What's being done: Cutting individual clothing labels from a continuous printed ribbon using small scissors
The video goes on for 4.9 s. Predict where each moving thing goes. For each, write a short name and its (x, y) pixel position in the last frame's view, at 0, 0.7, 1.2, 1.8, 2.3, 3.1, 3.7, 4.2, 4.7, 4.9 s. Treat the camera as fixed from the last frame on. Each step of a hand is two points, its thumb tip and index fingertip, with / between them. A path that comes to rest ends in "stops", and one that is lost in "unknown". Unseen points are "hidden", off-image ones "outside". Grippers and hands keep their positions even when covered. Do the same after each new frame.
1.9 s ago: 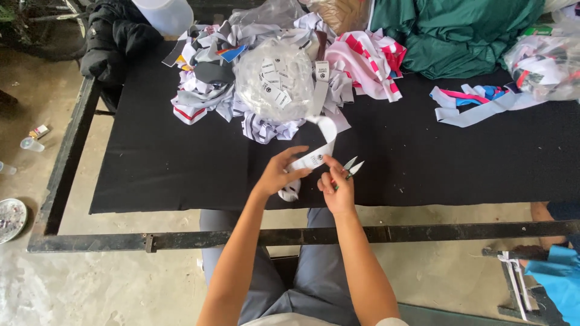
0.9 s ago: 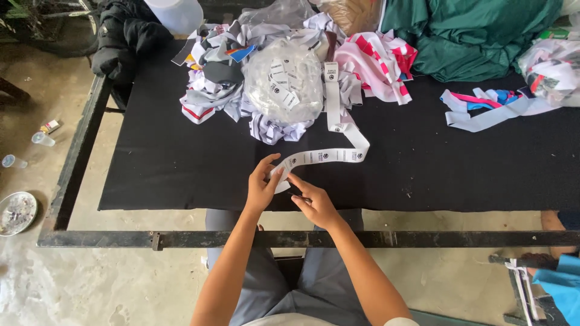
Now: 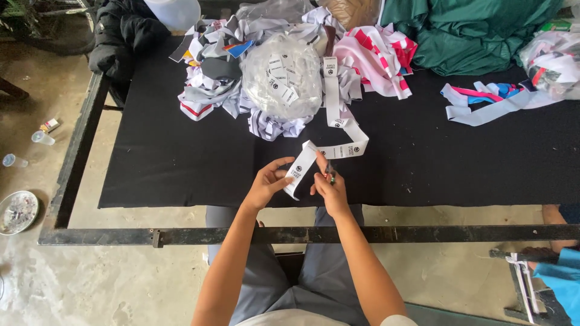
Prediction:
small red-handled scissors: (330, 173) (335, 172) (315, 163) (317, 162) (321, 169) (318, 171) (313, 171) stops
left hand: (292, 181)/(294, 160) (286, 172)/(282, 151) (273, 162)/(272, 149) (290, 165)/(291, 151) (293, 172)/(289, 154) (298, 180)/(298, 162) stops
right hand: (314, 174)/(313, 156) (321, 169)/(326, 162) (320, 166)/(313, 161) (321, 159)/(320, 167) (317, 163)/(318, 174) (310, 166)/(315, 174) stops

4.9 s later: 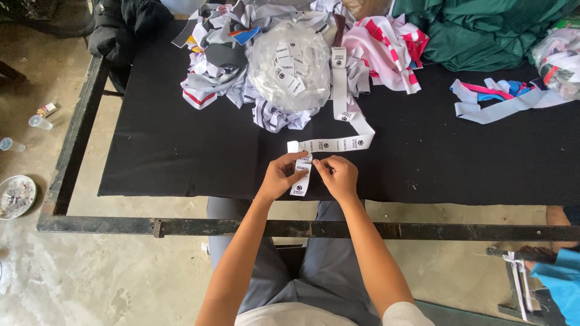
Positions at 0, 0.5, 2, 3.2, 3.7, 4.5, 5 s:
white printed label ribbon: (344, 144) (344, 144) (346, 143) (345, 143) (348, 141) (348, 154) (355, 152)
small red-handled scissors: (318, 163) (318, 164) (317, 164) (316, 162) (326, 174) (379, 150) (390, 159)
single white clothing label: hidden hidden hidden (302, 180) (304, 183) (291, 197) (290, 145)
left hand: (304, 174)/(305, 155) (304, 174)/(305, 155) (306, 174)/(307, 154) (306, 175)/(307, 154) (308, 177)/(311, 158) (300, 186)/(305, 172) (294, 135)/(289, 129)
right hand: (314, 160)/(320, 169) (314, 159)/(320, 168) (312, 159)/(319, 167) (315, 158)/(318, 167) (328, 168)/(314, 151) (390, 145)/(368, 132) (389, 144)/(373, 133)

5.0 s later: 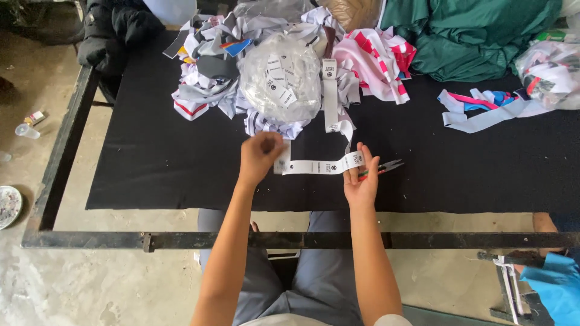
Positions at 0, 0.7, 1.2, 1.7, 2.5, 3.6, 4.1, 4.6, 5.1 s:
white printed label ribbon: (346, 163) (348, 158) (341, 164) (331, 156) (326, 153) (327, 153) (330, 158) stops
small red-handled scissors: (381, 169) (379, 165) (375, 166) (370, 163) (333, 171) (334, 169) (317, 181) (315, 182) (312, 180)
single white clothing label: (282, 158) (285, 83) (284, 90) stops
left hand: (285, 147)/(281, 141) (294, 92)/(285, 84) (321, 173)/(312, 157) (292, 171)/(289, 167) (299, 180)/(296, 172) (299, 186)/(300, 172) (296, 176)/(298, 159) (298, 181)/(295, 166) (298, 176)/(294, 164)
right hand: (379, 155)/(364, 144) (368, 155)/(360, 142) (366, 158)/(351, 146) (352, 159)/(360, 150) (319, 173)/(311, 160) (318, 172)/(314, 157) (302, 184)/(304, 181) (304, 187)/(305, 188) (303, 184)/(307, 175)

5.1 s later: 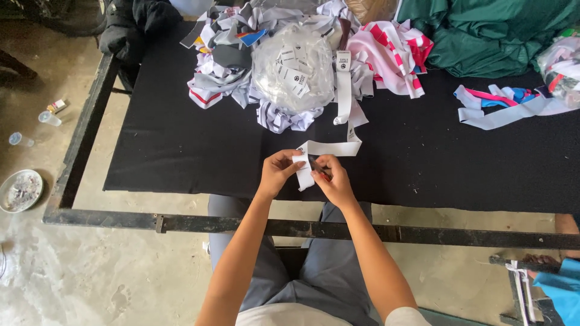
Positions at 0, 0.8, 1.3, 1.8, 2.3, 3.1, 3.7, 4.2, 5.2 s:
white printed label ribbon: (337, 149) (338, 147) (337, 145) (338, 147) (338, 148) (293, 143) (308, 132) stops
small red-handled scissors: (321, 168) (332, 167) (325, 172) (319, 174) (320, 179) (327, 176) (342, 166) (330, 172) (326, 174)
left hand: (307, 164)/(303, 152) (300, 162)/(298, 151) (300, 162)/(299, 151) (309, 169)/(306, 155) (312, 168)/(313, 155) (272, 147)/(269, 138) (302, 156)/(304, 158) (309, 164)/(311, 167) (308, 163)/(307, 158)
right hand: (312, 173)/(316, 164) (322, 163)/(324, 158) (314, 170)/(312, 167) (309, 174)/(309, 172) (310, 180)/(312, 183) (314, 175)/(318, 178) (328, 161)/(331, 162) (315, 172)/(321, 177) (311, 177)/(317, 182)

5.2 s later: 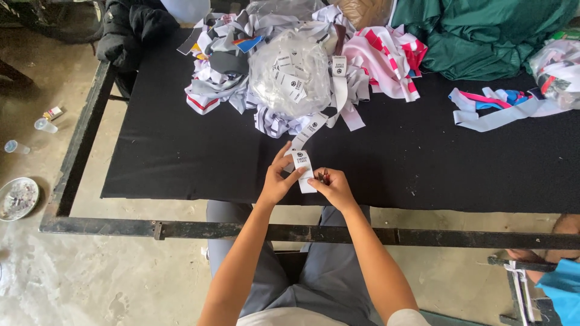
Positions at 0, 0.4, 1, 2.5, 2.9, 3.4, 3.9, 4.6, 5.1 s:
white printed label ribbon: (304, 134) (303, 133) (303, 135) (331, 148) (320, 144) (305, 134) (304, 136) (300, 136) (298, 137)
left hand: (306, 168)/(305, 162) (310, 172)/(306, 167) (302, 164)/(289, 160) (311, 174)/(311, 171) (313, 171)/(306, 168) (310, 173)/(304, 150) (311, 179)/(310, 163) (308, 170)/(307, 161) (306, 171)/(305, 157)
right hand: (309, 181)/(315, 187) (309, 179)/(312, 183) (311, 175)/(312, 175) (307, 184)/(309, 185) (311, 178)/(313, 181) (311, 179)/(318, 184) (309, 184)/(323, 190) (310, 181)/(309, 174) (310, 180)/(311, 178)

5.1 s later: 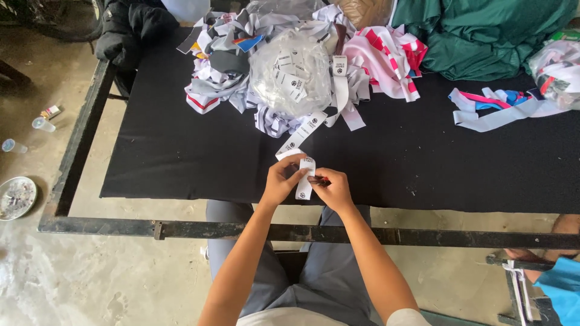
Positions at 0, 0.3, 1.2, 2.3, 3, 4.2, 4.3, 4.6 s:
left hand: (306, 171)/(306, 157) (310, 175)/(310, 159) (312, 179)/(314, 162) (312, 182)/(316, 167) stops
right hand: (310, 179)/(311, 178) (310, 179)/(312, 180) (324, 170)/(330, 180) stops

